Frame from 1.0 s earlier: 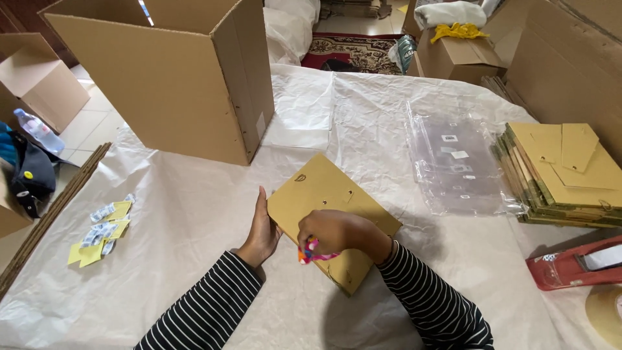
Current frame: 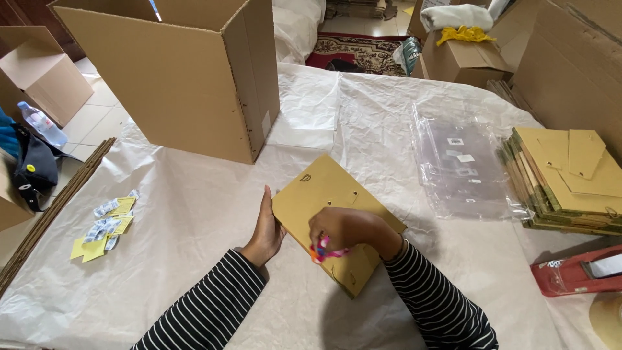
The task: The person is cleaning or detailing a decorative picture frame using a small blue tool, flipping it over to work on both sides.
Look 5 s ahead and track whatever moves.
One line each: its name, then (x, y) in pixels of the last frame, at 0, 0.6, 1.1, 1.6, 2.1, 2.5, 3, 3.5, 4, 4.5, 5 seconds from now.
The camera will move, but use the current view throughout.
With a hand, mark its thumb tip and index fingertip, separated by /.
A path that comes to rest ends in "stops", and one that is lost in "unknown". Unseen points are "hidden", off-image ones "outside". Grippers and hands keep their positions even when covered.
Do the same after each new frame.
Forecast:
small multicolored cleaning cloth: (323, 250) (311, 207) (332, 178) (309, 197) (320, 181) (332, 172) (333, 178) (331, 178) (310, 193) (316, 183) (320, 180)
right hand: (327, 256)/(320, 256) (309, 213)/(302, 211) (331, 181)/(327, 176) (313, 202)/(302, 198) (325, 189)/(317, 184) (338, 182)/(332, 175) (331, 183)/(323, 178) (335, 185)/(327, 180) (316, 200)/(308, 199) (322, 187)/(319, 189) (325, 182)/(323, 181)

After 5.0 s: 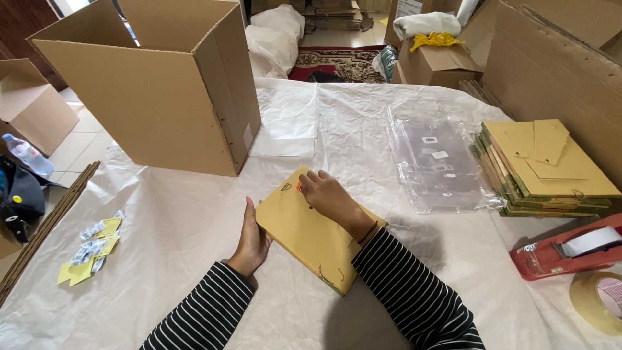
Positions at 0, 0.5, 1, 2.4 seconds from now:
small multicolored cleaning cloth: (301, 187) (335, 169) (326, 186) (319, 165)
right hand: (306, 188)/(304, 188) (341, 176)/(335, 172) (326, 192)/(317, 186) (327, 170)/(317, 162)

